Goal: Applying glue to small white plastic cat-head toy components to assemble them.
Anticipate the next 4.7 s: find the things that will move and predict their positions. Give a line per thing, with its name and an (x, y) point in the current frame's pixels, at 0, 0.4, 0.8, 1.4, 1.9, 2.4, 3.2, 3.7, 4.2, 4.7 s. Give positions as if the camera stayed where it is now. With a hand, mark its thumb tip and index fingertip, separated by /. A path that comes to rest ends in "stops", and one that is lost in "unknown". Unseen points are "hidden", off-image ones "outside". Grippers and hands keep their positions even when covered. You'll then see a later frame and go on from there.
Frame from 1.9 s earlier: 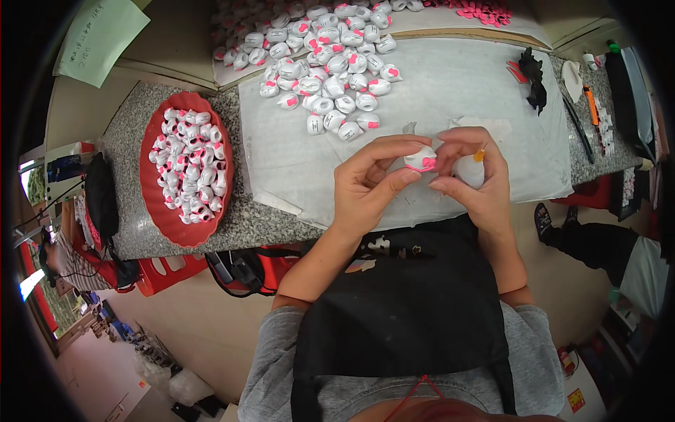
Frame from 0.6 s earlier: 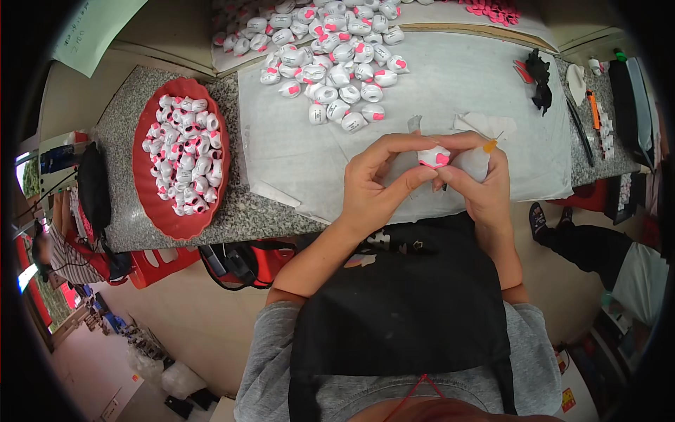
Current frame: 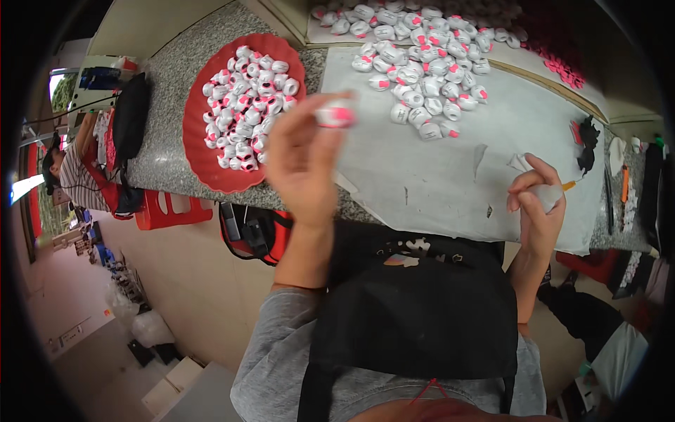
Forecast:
glue bottle with orange needle tip: (546, 196) (539, 186) (555, 189) (561, 215) (539, 233) (539, 234) (532, 232) (556, 208) (554, 61) (558, 174)
white cat-head toy with pink bow: (449, 129) (465, 135) (481, 142) (481, 155) (481, 155) (479, 156) (481, 162) (473, 149) (467, 147) (474, 148)
left hand: (349, 131)/(328, 99) (441, 147)/(460, 133) (478, 150)/(480, 131) (477, 171)/(481, 138) (478, 174)/(475, 135) (476, 171)/(472, 135) (479, 179)/(480, 145) (473, 169)/(471, 134) (468, 165)/(462, 129) (475, 167)/(470, 128)
right hand: (517, 193)/(523, 158) (532, 197)/(542, 170) (554, 199)/(558, 165) (556, 229)/(579, 209) (512, 241)/(552, 225) (513, 239)/(551, 229) (505, 237)/(544, 225) (536, 209)/(565, 199) (544, 65)/(557, 62) (533, 155)/(533, 153)

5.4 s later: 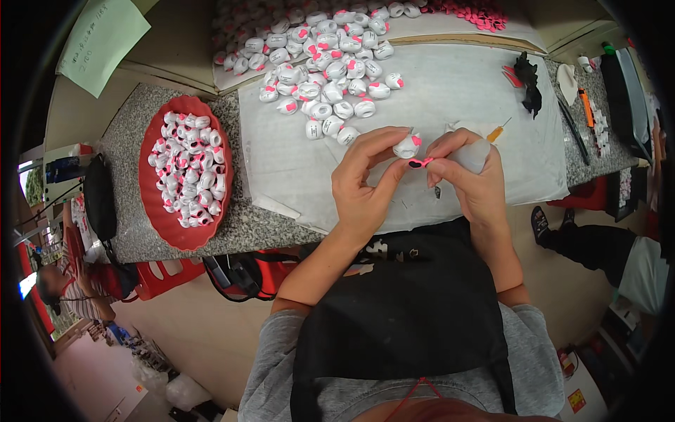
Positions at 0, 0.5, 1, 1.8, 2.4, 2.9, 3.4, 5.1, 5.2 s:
glue bottle with orange needle tip: (474, 154) (470, 156) (464, 159) (465, 167) (465, 162) (457, 159) (464, 168) (511, 161) (509, 166)
white cat-head toy with pink bow: (407, 146) (412, 150) (417, 159) (425, 169) (421, 160) (417, 158) (422, 168) hidden hidden
white cat-head toy with pink bow: (394, 80) (394, 80) (394, 80) (394, 80) (394, 80) (394, 80) (394, 80) (393, 141) (391, 143)
small pink toy sunglasses: (419, 164) (414, 160) (416, 168) (427, 178) (420, 168) hidden hidden hidden hidden
left hand: (407, 163)/(400, 133) (411, 169)/(406, 139) (412, 174)/(412, 146) (416, 179)/(419, 156) (413, 173)/(414, 149) (409, 172)/(412, 149) (421, 189)/(422, 167) (396, 158)/(395, 130) (394, 158)/(390, 129)
right hand: (433, 165)/(440, 154) (428, 164)/(436, 149) (426, 177)/(422, 139) (426, 185)/(429, 157) (428, 174)/(422, 145) (424, 173)/(420, 145) (429, 181)/(434, 155) (515, 173)/(527, 146) (510, 178)/(526, 150)

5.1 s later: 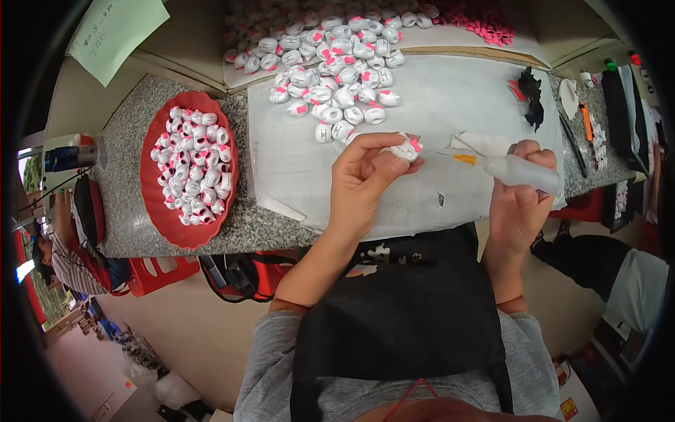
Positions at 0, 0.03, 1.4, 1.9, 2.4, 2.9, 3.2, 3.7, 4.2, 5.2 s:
glue bottle with orange needle tip: (517, 172) (515, 177) (480, 212) (477, 213) (478, 212) (501, 90) (468, 13) (514, 62) (486, 174) (462, 179)
white cat-head toy with pink bow: (405, 148) (403, 150) (403, 153) (405, 155) (403, 153) (379, 144) (387, 141) (387, 141) (411, 155) (424, 173)
small pink toy sunglasses: hidden hidden hidden hidden hidden hidden hidden (485, 47) (436, 174) (422, 182)
left hand: (407, 164)/(407, 137) (406, 164)/(403, 136) (408, 173)/(395, 135) (412, 174)/(402, 138) (410, 171)/(403, 141) (385, 161)/(368, 128) (393, 158)/(378, 126) (392, 154)/(375, 120) (410, 171)/(404, 139) (416, 189)/(419, 162)
right hand: (520, 184)/(532, 159) (516, 189)/(531, 163) (456, 223)/(497, 204) (451, 223)/(493, 204) (450, 223)/(489, 203) (493, 98)/(497, 79) (471, 24)/(465, 9) (487, 53)/(484, 44) (445, 177)/(452, 168) (423, 191)/(426, 155)

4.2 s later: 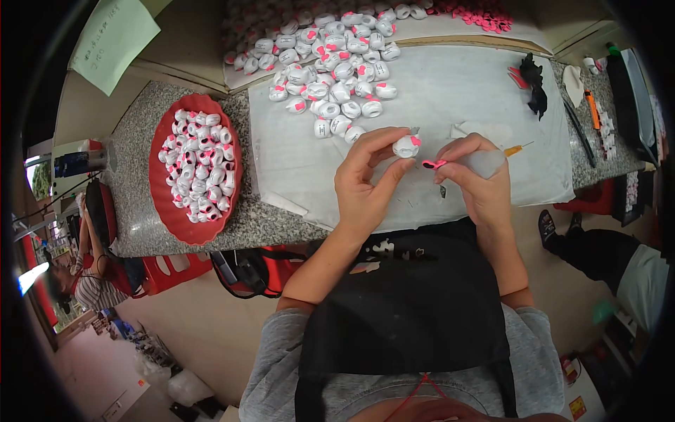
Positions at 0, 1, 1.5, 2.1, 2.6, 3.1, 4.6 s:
glue bottle with orange needle tip: (485, 162) (460, 168) (467, 173) (468, 167) (461, 166) (467, 162) (514, 168)
white cat-head toy with pink bow: (406, 146) (419, 164) (426, 169) (426, 162) (418, 167) (421, 158) hidden
white cat-head toy with pink bow: (354, 134) (354, 134) (354, 134) (354, 134) (354, 134) (354, 134) (399, 139)
small pink toy sunglasses: (433, 165) (419, 173) (428, 179) (423, 171) hidden hidden hidden
left hand: (408, 162)/(400, 130) (413, 180)/(415, 152) (417, 181)/(422, 158) (416, 174)/(420, 149) (414, 179)/(416, 157) (415, 174)/(416, 150) (399, 155)/(396, 126)
right hand: (443, 168)/(450, 158) (421, 182)/(422, 145) (429, 182)/(430, 157) (431, 175)/(433, 151) (427, 180)/(422, 153) (431, 169)/(429, 143) (510, 178)/(530, 155)

